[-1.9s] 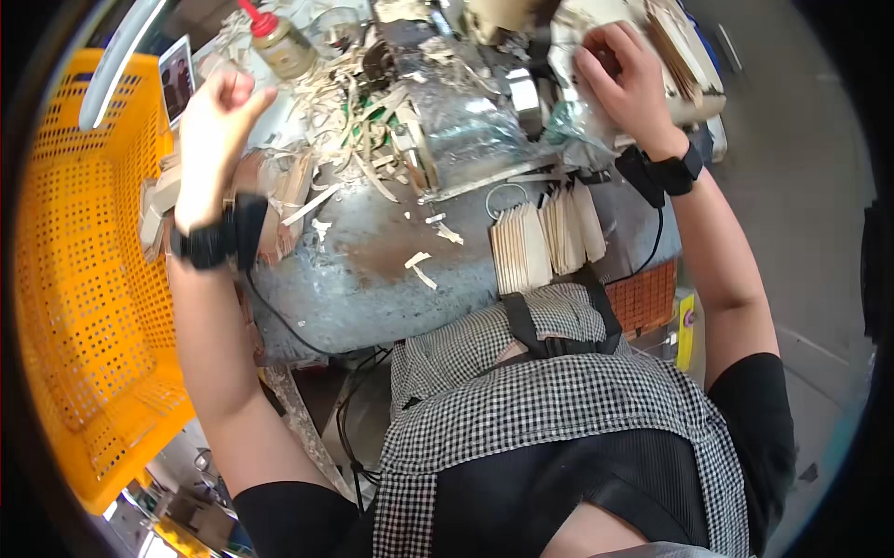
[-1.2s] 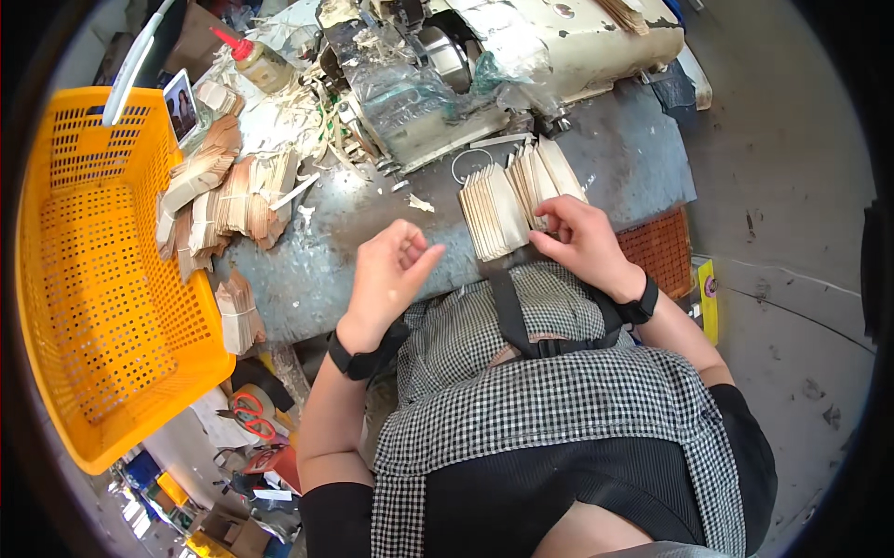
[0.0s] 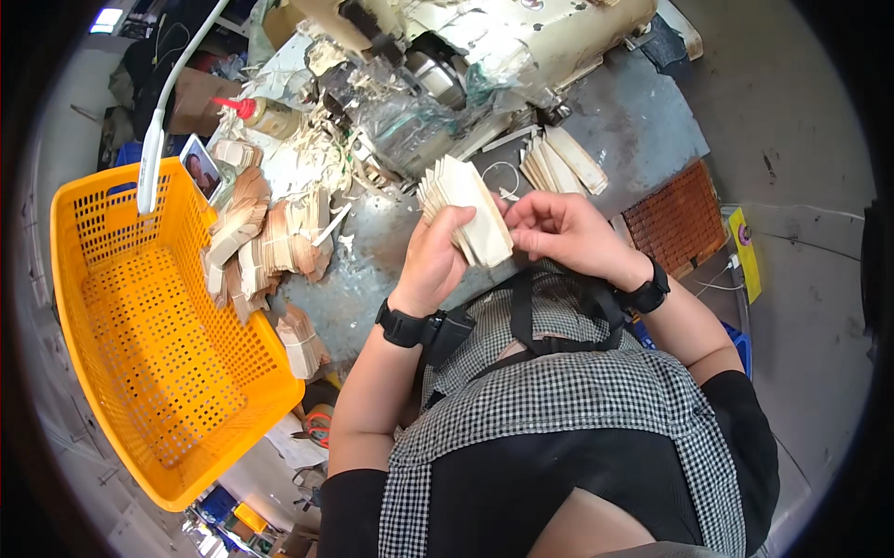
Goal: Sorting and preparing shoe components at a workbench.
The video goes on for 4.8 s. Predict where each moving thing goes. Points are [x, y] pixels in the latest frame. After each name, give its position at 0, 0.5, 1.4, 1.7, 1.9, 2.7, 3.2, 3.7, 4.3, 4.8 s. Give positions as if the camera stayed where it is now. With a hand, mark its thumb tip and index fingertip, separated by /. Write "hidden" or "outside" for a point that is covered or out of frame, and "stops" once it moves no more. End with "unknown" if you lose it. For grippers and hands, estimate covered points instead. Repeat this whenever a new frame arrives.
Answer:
stack of cream leather strips: [465, 209] [469, 178] [416, 210] [393, 202] [372, 203] [355, 192] [344, 168] [338, 152] [347, 176] [373, 185]
tan and cream leather strip: hidden hidden [461, 160] [450, 180] [436, 179] [413, 167] [397, 157] [384, 136] [508, 18] outside
left hand: [467, 213]/[485, 185] [481, 173]/[487, 143] [386, 164]/[432, 159] [428, 188]/[425, 172] [410, 192]/[408, 169] [393, 178]/[394, 162] [385, 159]/[385, 147] [374, 143]/[370, 135] [388, 162]/[391, 156] [361, 187]/[385, 133]
right hand: [512, 236]/[510, 233] [508, 212]/[515, 188] [507, 171]/[507, 154] [501, 165]/[498, 138] outside outside [473, 141]/[442, 123] [468, 120]/[434, 100] [562, 32]/[553, 29] outside

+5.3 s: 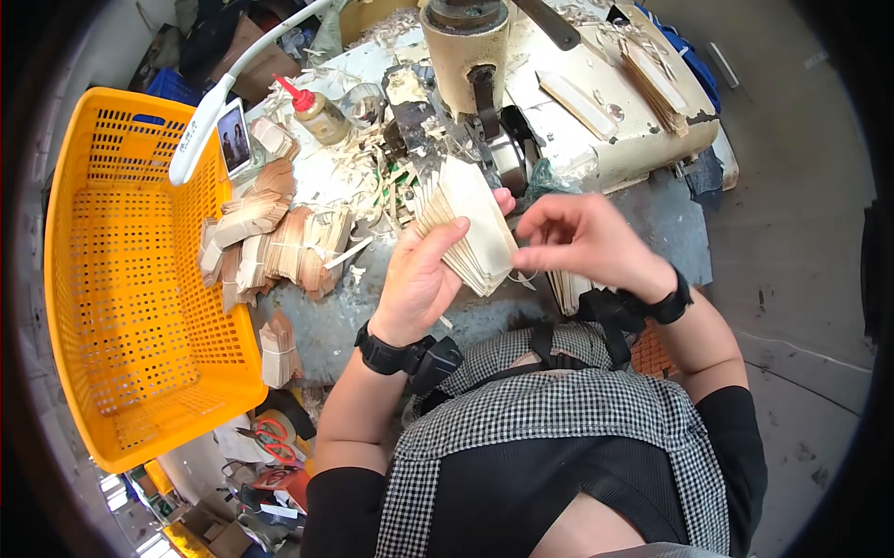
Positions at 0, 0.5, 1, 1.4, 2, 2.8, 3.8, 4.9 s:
stack of cream leather strips: [465, 226] [447, 247] [381, 235] [406, 237] [470, 237] [467, 246] [455, 206] [465, 237]
tan and cream leather strip: hidden [474, 198] [446, 199] [578, 102] [579, 103] [579, 103] [579, 103] hidden
tan and cream leather strip: hidden hidden hidden hidden hidden [478, 228] [523, 179] [583, 110]
left hand: [464, 218]/[482, 184] [426, 208]/[452, 198] [405, 214]/[403, 200] [429, 212]/[437, 198] [455, 212]/[473, 178] [458, 210]/[470, 197] [489, 193]/[491, 187] [448, 201]/[466, 186]
right hand: [518, 260]/[528, 246] [521, 227]/[524, 222] [509, 217]/[494, 199] [618, 98]/[616, 95] [521, 240]/[524, 223] [513, 232]/[513, 230] [576, 159]/[568, 149] [510, 246]/[514, 238]

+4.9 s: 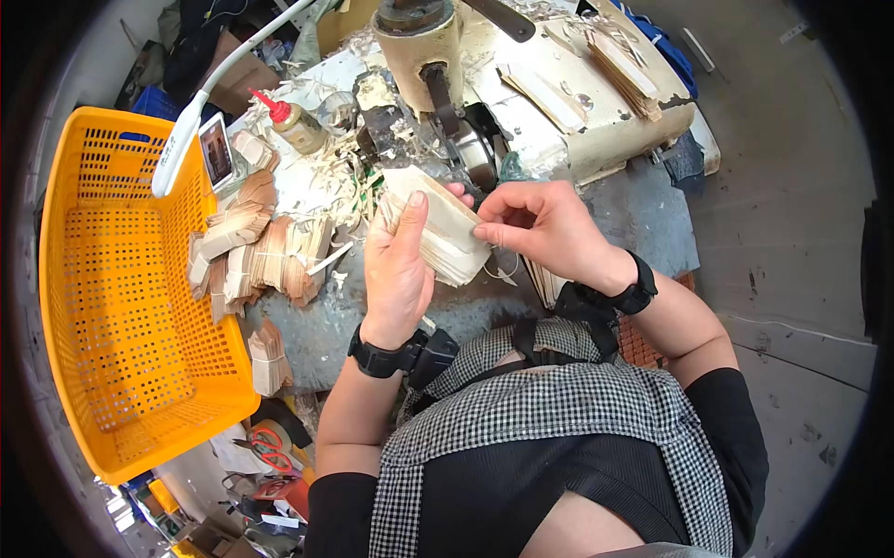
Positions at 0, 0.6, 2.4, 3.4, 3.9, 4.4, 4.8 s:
stack of cream leather strips: [436, 227] [403, 260] [444, 257] [439, 229] [401, 243] [357, 222] [444, 171]
tan and cream leather strip: [444, 212] [425, 193] [534, 102] stops
tan and cream leather strip: hidden hidden hidden [448, 225] [463, 194] [421, 216] [490, 164]
left hand: [417, 194]/[434, 180] [365, 195]/[399, 216] [449, 252]/[471, 228] [444, 217]/[455, 194] [396, 208]/[423, 204] [399, 215]/[398, 207] [459, 172]/[458, 168]
right hand: [480, 233]/[484, 226] [484, 208]/[481, 198] [541, 279]/[545, 252] [477, 259]/[483, 247] [485, 221]/[494, 219] [473, 217]/[459, 199] [530, 152]/[517, 142]

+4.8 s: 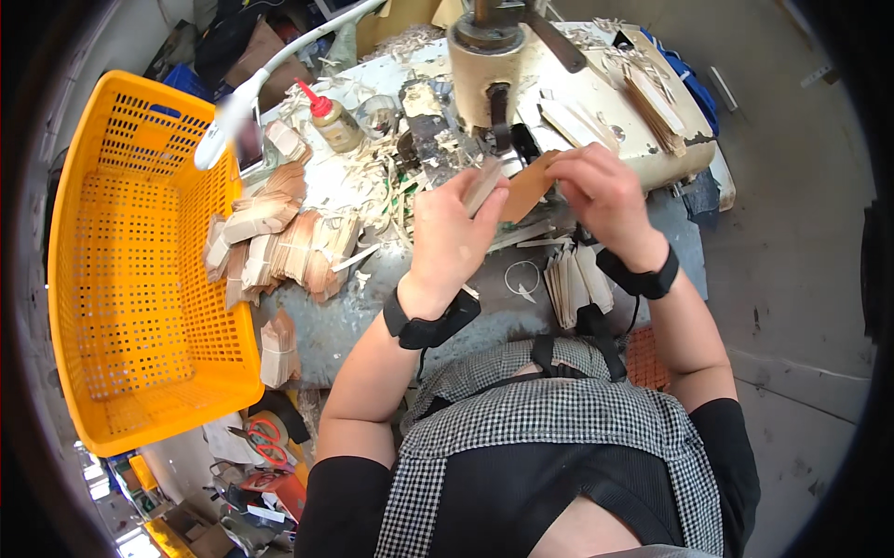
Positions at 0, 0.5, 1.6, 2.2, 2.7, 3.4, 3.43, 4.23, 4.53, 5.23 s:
stack of cream leather strips: [482, 188] [471, 228] [423, 247] [444, 196] [471, 236] [476, 233] [475, 233] [397, 243] [384, 229] [446, 234]
tan and cream leather strip: [528, 187] [581, 126] [581, 126] [581, 126] hidden hidden hidden hidden hidden hidden
tan and cream leather strip: hidden hidden [469, 213] [512, 187] [569, 133] [569, 133] [569, 133] [569, 133] [569, 133] hidden
tan and cream leather strip: hidden hidden hidden hidden hidden [484, 227] [483, 227] [455, 220] [453, 208] [572, 132]
left hand: [497, 192]/[496, 187] [450, 194]/[490, 192] [413, 204]/[441, 208] [477, 198]/[475, 196] [446, 196]/[484, 195] [450, 202]/[485, 195] [449, 202]/[483, 195] [410, 213]/[423, 207] [417, 219]/[419, 211] [446, 191]/[471, 190]
right hand: [568, 179]/[557, 169] [560, 190]/[563, 176] [515, 223]/[512, 209] [556, 181]/[553, 173] [525, 228]/[533, 209] [511, 239]/[516, 234] [512, 236]/[519, 231] [511, 233]/[498, 214] [500, 223]/[490, 204] [604, 142]/[604, 138]

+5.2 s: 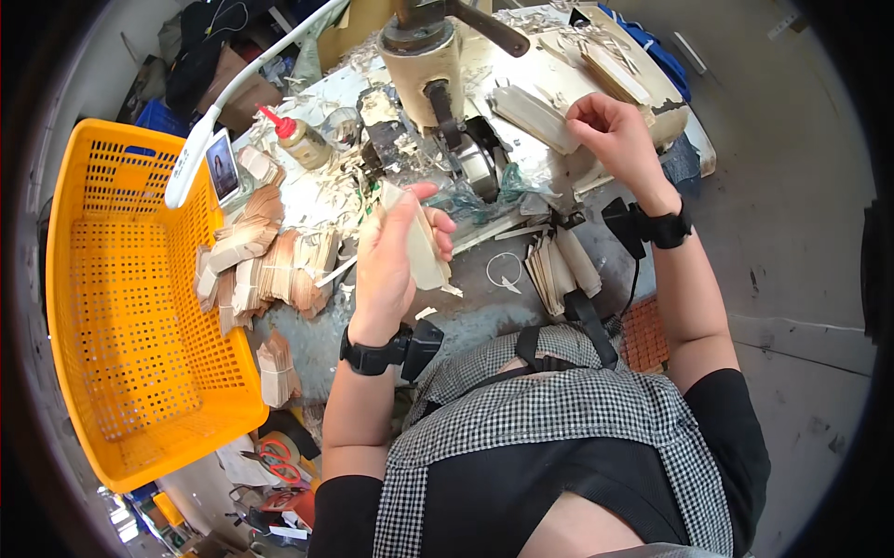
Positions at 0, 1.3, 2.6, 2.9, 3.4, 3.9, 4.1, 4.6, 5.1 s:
stack of cream leather strips: [416, 240] [444, 225] [457, 229] [446, 242] [421, 252] [391, 253] [370, 255] [357, 231] [401, 202]
tan and cream leather strip: hidden hidden [468, 221] [474, 213] [472, 231] [437, 218] [429, 222] [420, 209] [498, 175]
left hand: [411, 197]/[437, 192] [426, 212]/[446, 192] [443, 213]/[463, 197] [430, 213]/[452, 201] [411, 206]/[431, 205] [387, 209]/[399, 216] [373, 213]/[396, 210] [392, 215]/[393, 209] [441, 182]/[453, 184]
right hand: [571, 124]/[571, 121] [475, 259]/[471, 232] [497, 225]/[498, 222] [499, 212]/[497, 205] [494, 218]/[480, 200] [487, 236]/[486, 227] [493, 219]/[486, 205] [477, 205]/[466, 194] [559, 182]/[553, 173]

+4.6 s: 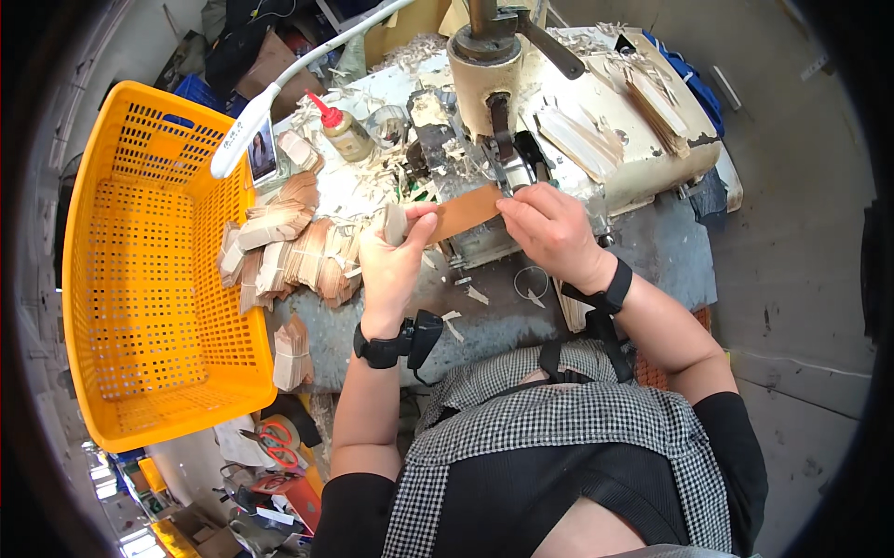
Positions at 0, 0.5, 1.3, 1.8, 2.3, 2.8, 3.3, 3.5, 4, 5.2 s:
stack of cream leather strips: [395, 227] [446, 204] [445, 225] [465, 256] [435, 250] [439, 251] [452, 267] [460, 276] [484, 260] [479, 283]
tan and cream leather strip: [462, 213] [542, 190] [518, 228] [528, 252] [501, 236] [549, 219] [589, 165] [589, 145] [580, 132] [580, 132]
left hand: [433, 216]/[434, 210] [488, 191]/[497, 194] [485, 215]/[480, 224] [506, 246]/[502, 250] [471, 236]/[477, 237] [474, 241]/[481, 242] [472, 244]/[485, 244] [446, 234]/[483, 238] [451, 220]/[493, 217] [469, 229]/[486, 231]
right hand: [516, 217]/[508, 205] [598, 204]/[593, 195] [572, 225]/[557, 236] [536, 268]/[537, 257] [522, 247]/[506, 224] [567, 220]/[557, 198] [601, 172]/[592, 172] [595, 149]/[590, 137] [525, 255]/[534, 241] [522, 258]/[527, 262]

